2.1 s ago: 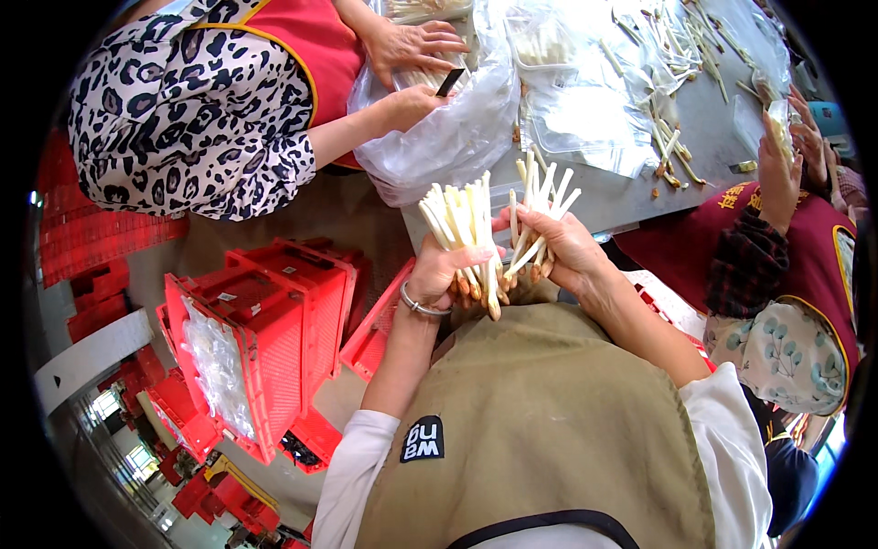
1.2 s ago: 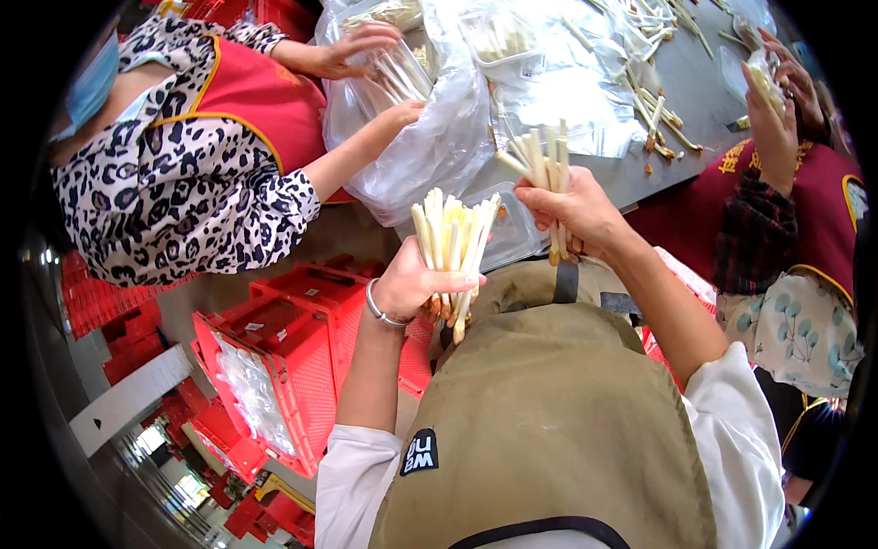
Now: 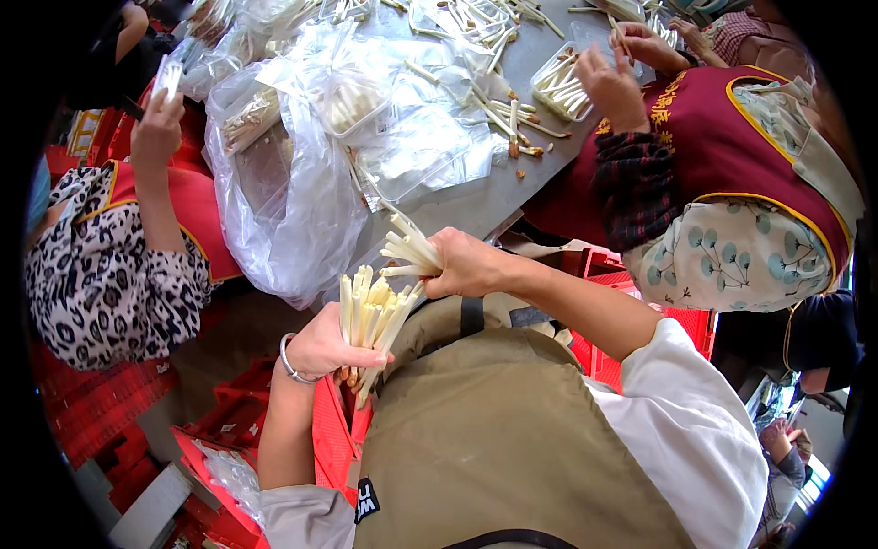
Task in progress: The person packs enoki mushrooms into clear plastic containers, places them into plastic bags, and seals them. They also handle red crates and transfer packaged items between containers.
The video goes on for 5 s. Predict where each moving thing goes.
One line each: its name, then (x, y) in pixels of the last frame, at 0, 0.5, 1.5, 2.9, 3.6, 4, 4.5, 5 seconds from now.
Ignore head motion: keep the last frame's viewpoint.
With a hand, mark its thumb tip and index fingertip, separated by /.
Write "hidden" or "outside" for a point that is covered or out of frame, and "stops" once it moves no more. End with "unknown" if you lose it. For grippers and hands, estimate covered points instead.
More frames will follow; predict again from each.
left hand: (384, 358)/(393, 323) (385, 363)/(394, 328) (359, 335)/(373, 280) (354, 336)/(356, 309) (333, 343)/(353, 323) (319, 345)/(342, 316) (346, 314)/(365, 301) (354, 305)/(380, 280)
right hand: (429, 286)/(430, 277) (442, 301)/(443, 288) (444, 213)/(444, 206) (387, 315)/(373, 305) (390, 310)/(382, 315) (374, 294)/(371, 300) (376, 288)/(375, 303) (343, 275)/(353, 321)

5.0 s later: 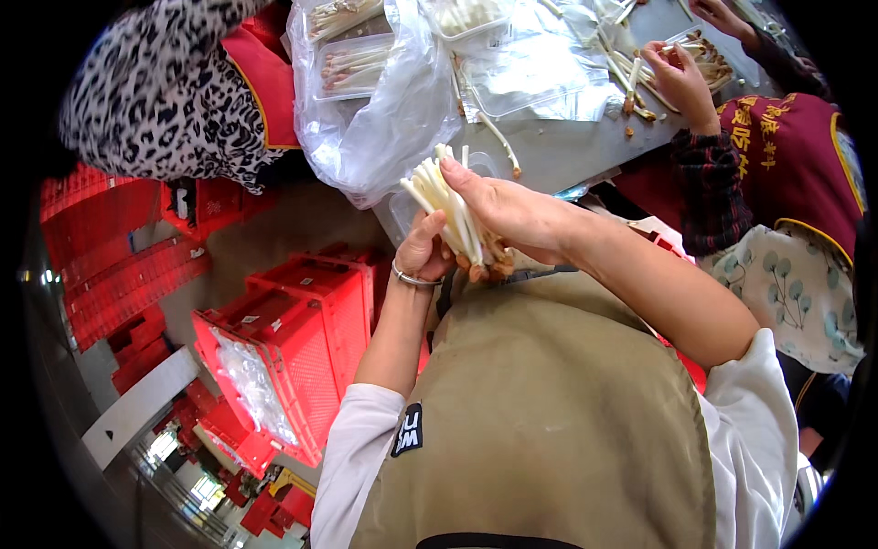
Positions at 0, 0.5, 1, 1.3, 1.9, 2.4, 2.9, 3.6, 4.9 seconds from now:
bunch of white mushroom stalks: (456, 213) (435, 222) (429, 225) (439, 219) (441, 214) (447, 208) (494, 232) (499, 206) (443, 200)
left hand: (437, 210)/(468, 193) (417, 213)/(451, 194) (442, 218)/(435, 199) (463, 226)/(442, 194) (448, 215)/(453, 190) (445, 222)/(456, 182) (466, 204)/(498, 202) (473, 185)/(502, 176) (405, 257)/(397, 237)
right hand: (444, 169)/(432, 226) (444, 206)/(439, 203) (443, 209)/(433, 212) (445, 159)/(438, 170) (423, 164)/(445, 131) (445, 174)/(458, 175) (472, 203)/(482, 232) (472, 188)/(490, 210) (455, 161)/(437, 140)

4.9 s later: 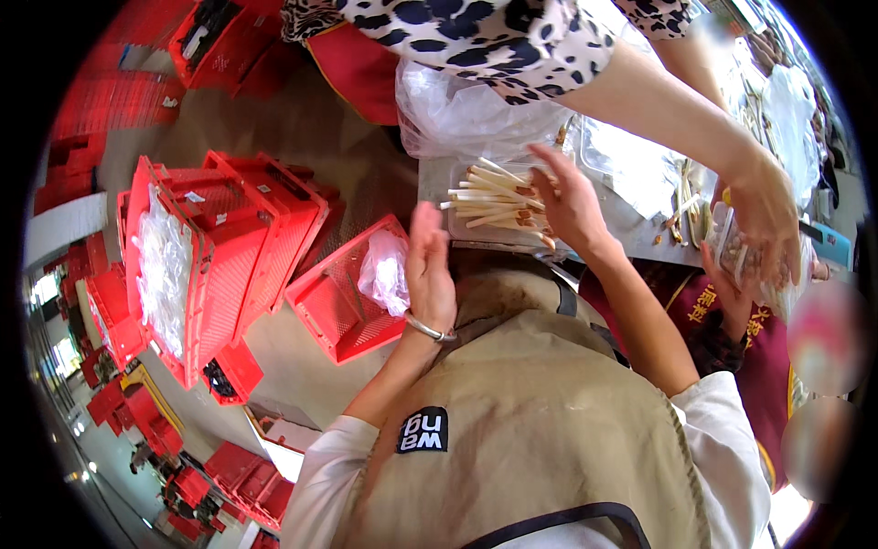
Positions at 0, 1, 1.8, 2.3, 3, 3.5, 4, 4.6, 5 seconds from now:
clear plastic lid: hidden hidden hidden hidden hidden hidden hidden (515, 250) (503, 190)
left hand: (444, 232)/(435, 206) (507, 199)/(511, 171) (479, 200)/(464, 159) (478, 205)/(467, 162) (495, 212)/(480, 163) (505, 215)/(485, 160) (406, 196)/(392, 168) (481, 236)/(474, 217) (471, 185)/(456, 150)
right hand: (541, 178)/(538, 150) (549, 212)/(554, 186) (566, 218)/(574, 183) (559, 214)/(574, 188) (545, 220)/(550, 214) (613, 178)/(629, 142) (662, 148)/(658, 126) (562, 230)/(568, 212) (553, 170)/(569, 148)

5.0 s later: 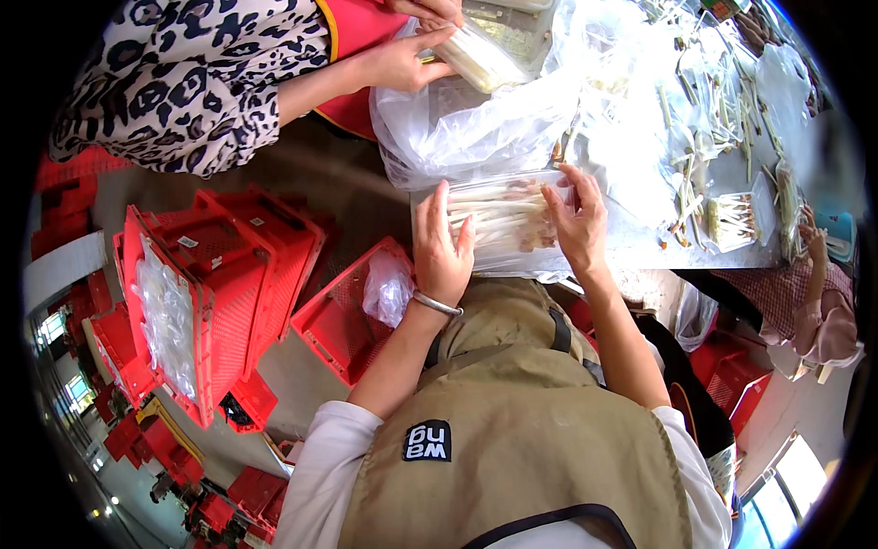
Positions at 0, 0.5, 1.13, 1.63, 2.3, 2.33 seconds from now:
bunch of white mushroom stalks: (499, 217) (496, 222) (680, 75) outside stops
clear plastic container: (499, 220) (498, 224) (684, 75) outside stops
clear plastic lid: (499, 220) (492, 234) (558, 165) (591, 133) (602, 141) (602, 140)
left hand: (465, 219)/(446, 184) (437, 226)/(430, 214) (465, 113)/(459, 90) (527, 101)/(504, 81) (543, 119)/(526, 106) (543, 120)/(525, 106)
right hand: (550, 192)/(565, 166) (559, 196)/(556, 198) (738, 108)/(733, 115) (741, 6)/(737, 10) outside outside

